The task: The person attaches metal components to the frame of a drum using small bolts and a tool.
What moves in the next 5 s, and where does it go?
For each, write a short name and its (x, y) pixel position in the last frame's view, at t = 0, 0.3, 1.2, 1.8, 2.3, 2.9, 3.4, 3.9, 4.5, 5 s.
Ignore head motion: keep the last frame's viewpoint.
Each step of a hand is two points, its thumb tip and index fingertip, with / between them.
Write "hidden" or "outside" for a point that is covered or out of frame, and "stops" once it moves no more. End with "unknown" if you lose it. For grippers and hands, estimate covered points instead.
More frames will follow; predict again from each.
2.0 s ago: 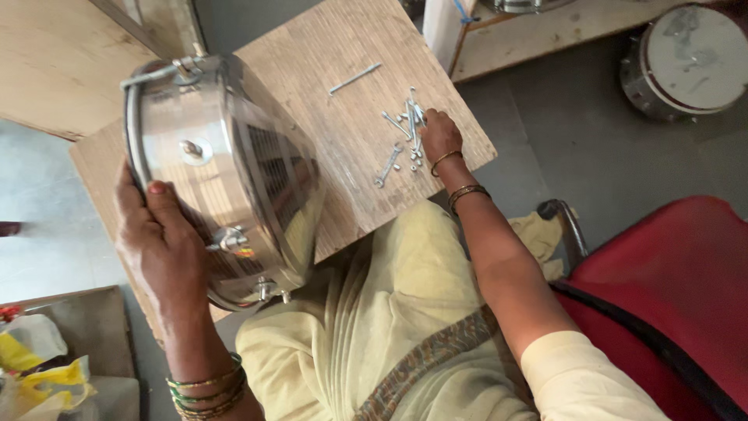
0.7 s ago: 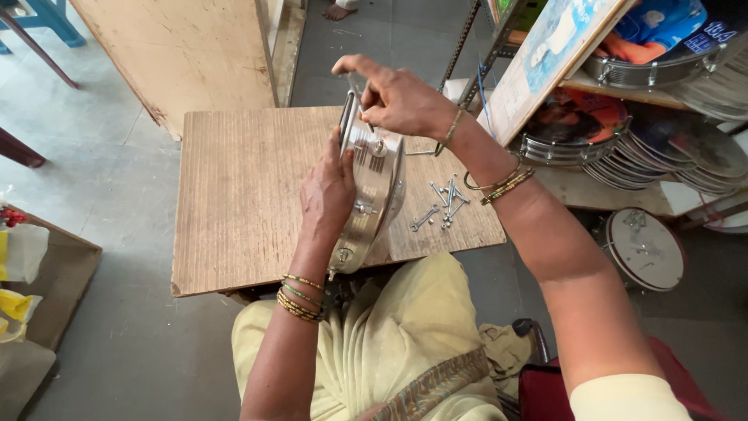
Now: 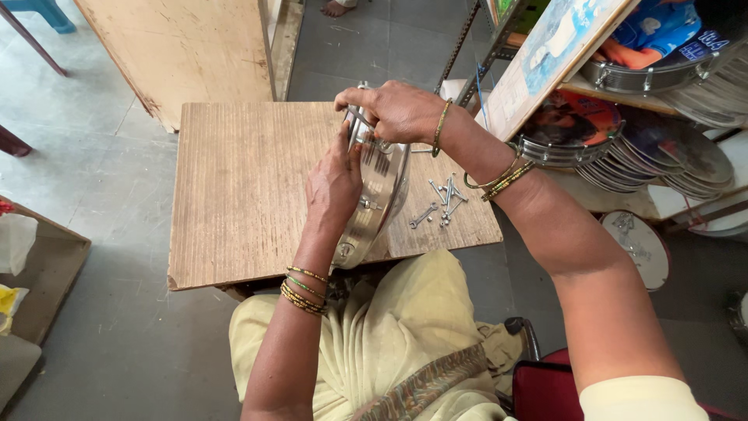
shiny steel drum: (372, 185) (373, 186) (362, 169) (364, 157) (364, 166) (369, 174) (366, 172) (369, 174) (362, 173) (361, 174)
left hand: (358, 146)/(346, 121) (359, 145)/(335, 121) (335, 145)/(322, 115) (334, 132)/(324, 101) (337, 132)/(322, 96) (344, 137)/(325, 103) (344, 141)/(324, 104) (351, 143)/(330, 108) (344, 143)/(322, 110) (340, 144)/(316, 112)
right hand: (378, 133)/(342, 105) (378, 136)/(345, 112) (450, 136)/(446, 121) (451, 226)/(450, 221) (441, 225)/(442, 227) (435, 191)/(435, 185) (392, 134)/(392, 126) (391, 131)/(392, 127) (389, 130)/(391, 128) (383, 125)/(386, 126)

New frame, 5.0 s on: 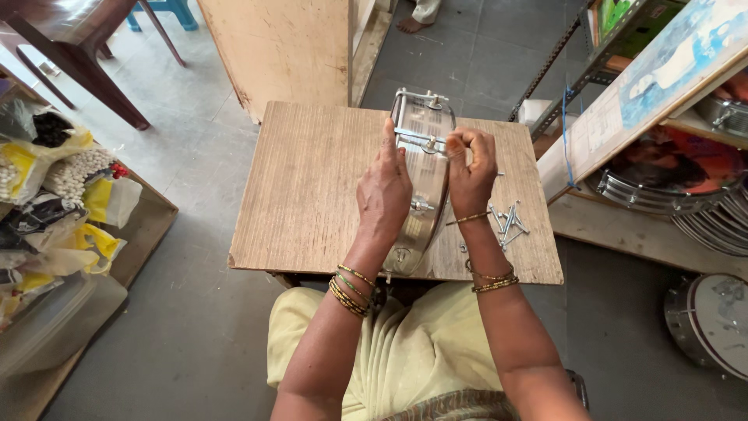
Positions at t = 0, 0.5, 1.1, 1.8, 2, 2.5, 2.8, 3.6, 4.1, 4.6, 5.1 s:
right hand: (449, 138)/(452, 140) (439, 140)/(447, 142) (442, 141)/(449, 144) (458, 142)/(458, 142) (467, 147)/(456, 142) (470, 154)/(453, 140) (484, 162)/(468, 133) (447, 154)/(451, 148) (445, 153)/(453, 151) stops

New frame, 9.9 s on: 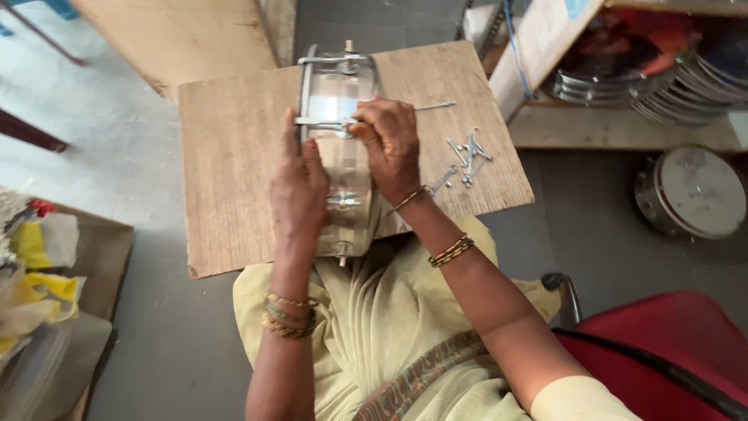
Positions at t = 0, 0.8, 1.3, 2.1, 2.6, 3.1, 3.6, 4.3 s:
shiny steel drum: (341, 158) (349, 155) (331, 178) (342, 178) (357, 181) (335, 155) (339, 148) (352, 148)
metal hook bolt: (321, 123) (340, 137) (322, 214) (343, 287) (348, 289) (335, 258) (345, 251) (351, 249)
small metal nut: (352, 124) (362, 136) (344, 212) (360, 286) (356, 274) (352, 259) (363, 253) (366, 251)
left hand: (311, 142)/(287, 110) (324, 86)/(321, 91) (291, 154)/(280, 136) (294, 232)/(276, 195) (315, 211)/(300, 190) (293, 186)/(282, 167) (298, 175)/(284, 158) (310, 173)/(299, 152)
right hand: (350, 124)/(356, 115) (359, 139)/(363, 127) (385, 210)/(369, 217) (365, 178)/(344, 187) (372, 170)/(361, 177) (452, 178)/(450, 177) (458, 182)/(457, 172) (465, 177)/(461, 177)

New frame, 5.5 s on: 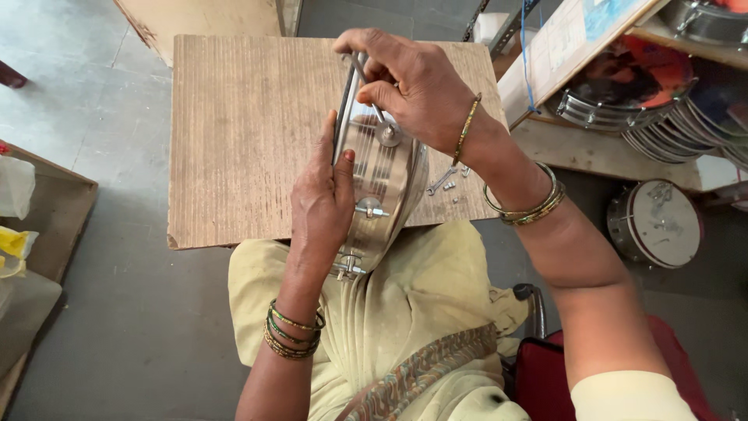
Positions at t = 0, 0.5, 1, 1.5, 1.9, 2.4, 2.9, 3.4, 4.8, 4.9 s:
shiny steel drum: (380, 170) (374, 167) (379, 167) (382, 155) (394, 143) (396, 149) (393, 157) (384, 165) stops
metal hook bolt: (348, 269) (345, 271) (350, 272) (365, 266) (391, 255) (395, 257) (394, 260) (383, 269) (378, 273) (379, 274)
small metal nut: (358, 271) (354, 274) (361, 273) (387, 269) (415, 256) (419, 257) (416, 258) (405, 266) (398, 273) (399, 273)
metal hook bolt: (368, 89) (337, 105) (352, 120) (369, 130) (390, 116) (394, 112) (389, 115) (383, 123) stops
small metal nut: hidden hidden hidden (470, 194) (456, 197) (452, 175) (444, 130) (418, 122) (419, 131) (419, 128)
left hand: (349, 154)/(328, 111) (345, 154)/(324, 112) (350, 156)/(323, 109) (350, 144)/(326, 95) (368, 134)/(337, 85) (370, 129)/(338, 81) (371, 126)/(335, 85) (365, 138)/(327, 95) stops
right hand: (360, 90)/(339, 40) (354, 119)/(321, 82) (368, 122)/(364, 104) (492, 133)/(490, 129) (465, 178)/(464, 172) (461, 183)/(459, 178) (448, 135)/(449, 122) (418, 128)/(417, 112) (417, 131)/(421, 123) (418, 130)/(422, 126)

